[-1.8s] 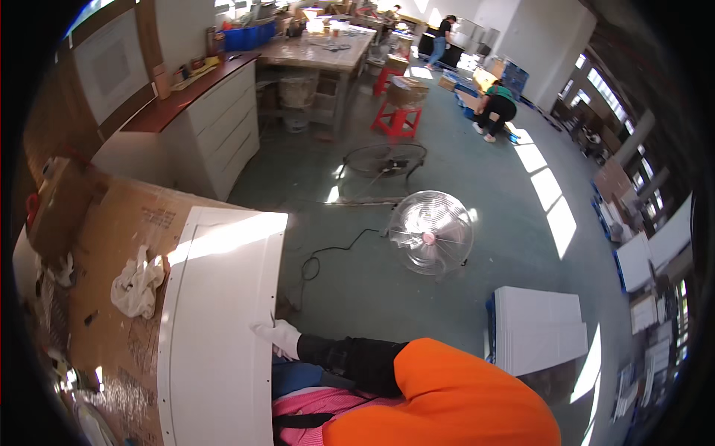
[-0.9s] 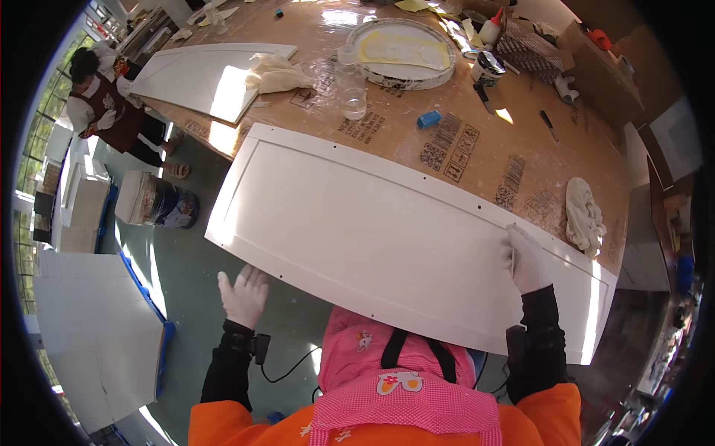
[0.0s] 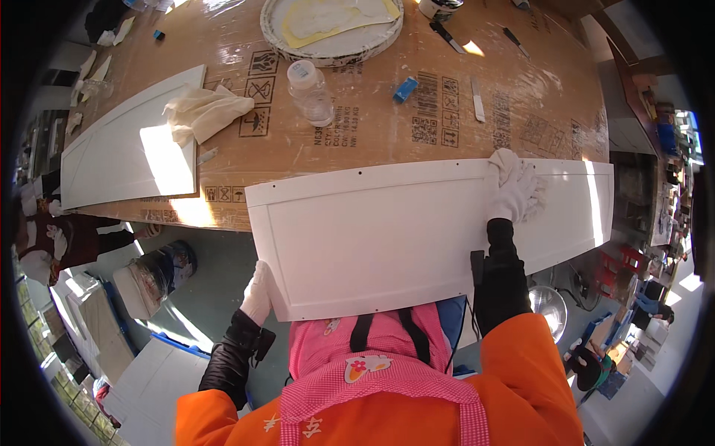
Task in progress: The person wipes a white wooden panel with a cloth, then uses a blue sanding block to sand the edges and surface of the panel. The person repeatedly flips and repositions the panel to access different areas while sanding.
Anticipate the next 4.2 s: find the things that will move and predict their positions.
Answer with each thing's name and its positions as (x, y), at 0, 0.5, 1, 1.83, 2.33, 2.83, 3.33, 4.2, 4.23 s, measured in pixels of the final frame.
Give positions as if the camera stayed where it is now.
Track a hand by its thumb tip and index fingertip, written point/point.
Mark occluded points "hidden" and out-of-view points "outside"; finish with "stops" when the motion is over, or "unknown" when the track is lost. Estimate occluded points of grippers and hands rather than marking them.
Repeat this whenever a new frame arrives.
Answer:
long white wooden panel: (430, 232) (437, 230) (431, 215) (440, 209) (433, 212) (415, 217) (446, 218) (485, 212) (480, 212)
crumpled white cloth: (512, 176) (287, 317) (278, 201) (302, 343) (328, 333) (497, 251) (298, 224) (493, 225) (520, 226)
left hand: (258, 260)/(271, 262) (303, 290)/(307, 273) (284, 272)/(302, 264) (285, 278)/(318, 280) (281, 277)/(312, 280) (272, 260)/(302, 259) (273, 260)/(300, 261) (396, 202)/(408, 167) (408, 197)/(420, 161)
right hand: (488, 169)/(515, 154) (276, 322)/(272, 314) (274, 215)/(262, 189) (295, 335)/(292, 329) (324, 326)/(310, 310) (482, 261)/(487, 248) (294, 247)/(277, 222) (474, 244)/(477, 219) (508, 243)/(514, 222)

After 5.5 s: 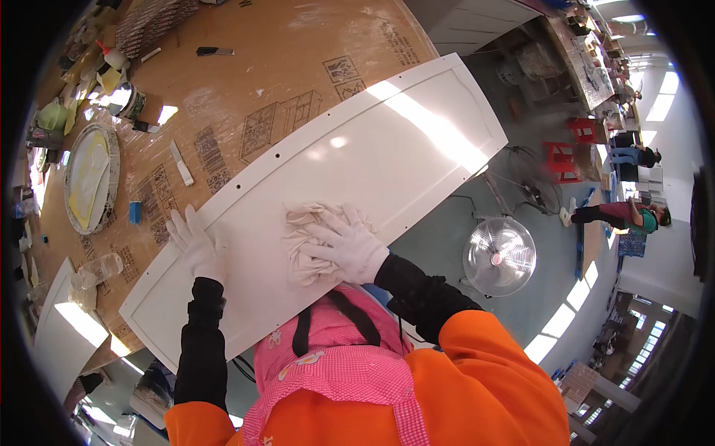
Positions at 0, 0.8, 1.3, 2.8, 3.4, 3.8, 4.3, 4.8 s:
long white wooden panel: (313, 217) (315, 205) (323, 199) (323, 206) (314, 208) (302, 217) (266, 239) (312, 197)
crumpled white cloth: (318, 240) (381, 104) (515, 157) (519, 114) (447, 57) (350, 74) (338, 224) (335, 276)
left hand: (214, 227)/(184, 207) (228, 212)/(210, 189) (228, 213)/(210, 190) (229, 209)/(210, 187) (222, 217)/(203, 194) (232, 210)/(210, 188) (215, 202)/(208, 185) (229, 196)/(211, 194)
right hand: (332, 263)/(315, 239) (395, 125)/(393, 97) (513, 153)/(514, 145) (517, 120)/(520, 106) (448, 64)/(456, 59) (352, 111)/(347, 86) (356, 249)/(341, 232) (338, 251)/(332, 258)

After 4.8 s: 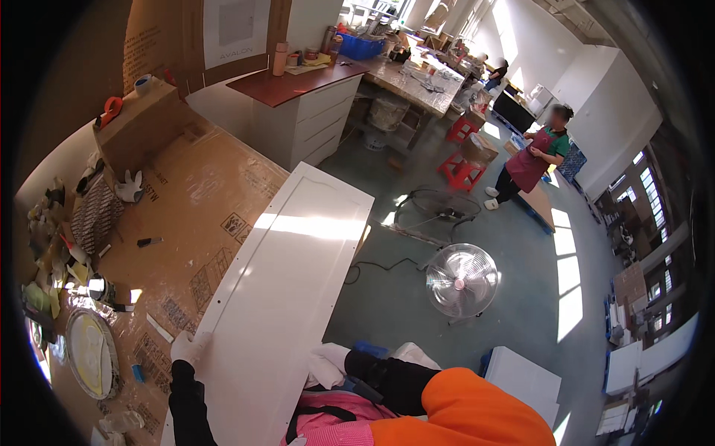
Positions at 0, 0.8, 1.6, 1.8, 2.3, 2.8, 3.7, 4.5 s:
long white wooden panel: (268, 318) (251, 287) (278, 345) (264, 376) (258, 355) (261, 353) (278, 342) (283, 334)
crumpled white cloth: (318, 368) (257, 339) (368, 365) (362, 370) (336, 376) (357, 254) (382, 262) (408, 220)
left hand: (209, 339)/(196, 343) (216, 361)/(199, 360) (324, 410)/(299, 379) (308, 408)/(293, 384) (301, 399)/(292, 379) (215, 354)/(193, 338) (232, 355)/(200, 330) (228, 362)/(197, 334)
right hand: (309, 349)/(309, 356) (246, 319)/(240, 325) (338, 352)/(327, 357) (342, 359)/(336, 366) (328, 374)/(321, 377) (345, 245)/(349, 239) (376, 246)/(382, 240) (406, 225)/(413, 222)

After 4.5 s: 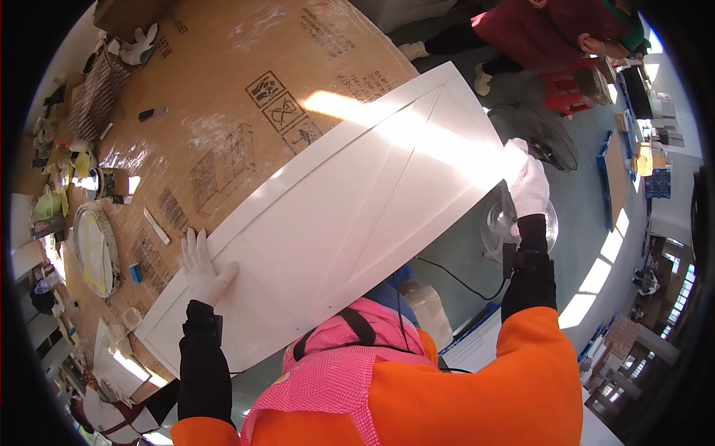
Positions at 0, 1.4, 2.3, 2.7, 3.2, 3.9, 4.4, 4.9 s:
long white wooden panel: (304, 240) (301, 237) (293, 245) (304, 239) (308, 236) (253, 301) (237, 320) (243, 316)
crumpled white cloth: (514, 158) (511, 166) (266, 277) (510, 172) (431, 185) (315, 310) (296, 361) (373, 340)
left hand: (232, 266)/(200, 232) (235, 268)/(203, 234) (214, 251)/(200, 230) (218, 254)/(196, 230) (221, 258)/(195, 230) (214, 276)/(195, 254) (246, 350)/(258, 341) (231, 368)/(249, 354)
right hand: (508, 164)/(518, 164) (497, 170)/(505, 166) (255, 306)/(248, 300) (502, 168)/(508, 173) (428, 203)/(432, 181) (335, 309)/(311, 302) (306, 358)/(314, 356) (362, 297)/(347, 296)

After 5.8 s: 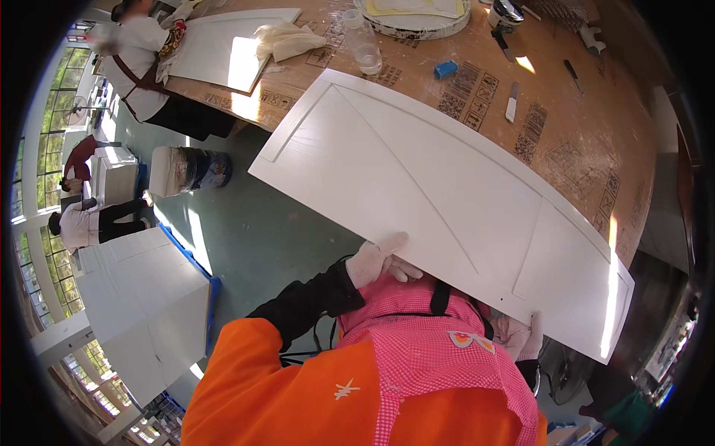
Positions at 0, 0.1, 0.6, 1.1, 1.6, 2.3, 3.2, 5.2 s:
long white wooden panel: (480, 217) (481, 218) (473, 203) (467, 198) (470, 187) (446, 173) stops
crumpled white cloth: (511, 332) (512, 333) (517, 330) (522, 322) (597, 209) (582, 150) stops
blue sanding block: (446, 69) (446, 69) (446, 69) (446, 69) (446, 69) (462, 40) (461, 17) (417, 97)
left hand: (402, 232)/(419, 244) (404, 232)/(420, 244) (418, 238)/(430, 255) (420, 237)/(427, 251) (347, 195)/(357, 199) (272, 140)/(283, 151) (381, 28)/(383, 18) (305, 95)/(310, 73)
right hand: (539, 310)/(509, 315) (541, 309)/(512, 322) (543, 309)/(515, 304) (532, 305)/(513, 302) (620, 181)/(610, 177) (459, 43)/(457, 41) (456, 16)/(470, 18) (422, 96)/(409, 97)

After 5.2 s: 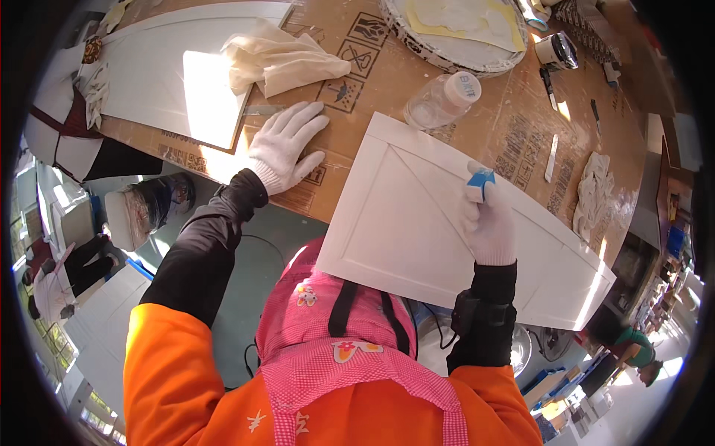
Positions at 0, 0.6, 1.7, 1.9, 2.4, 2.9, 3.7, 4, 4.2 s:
blue sanding block: (481, 181) (413, 152) (419, 157) (428, 165) (412, 154) (419, 168) (408, 171) stops
right hand: (489, 182)/(466, 172) (398, 165)/(412, 144) (400, 163)/(415, 141) (406, 170)/(420, 147) (400, 158)/(406, 129) (405, 167)/(412, 139) (396, 174)/(403, 156) stops

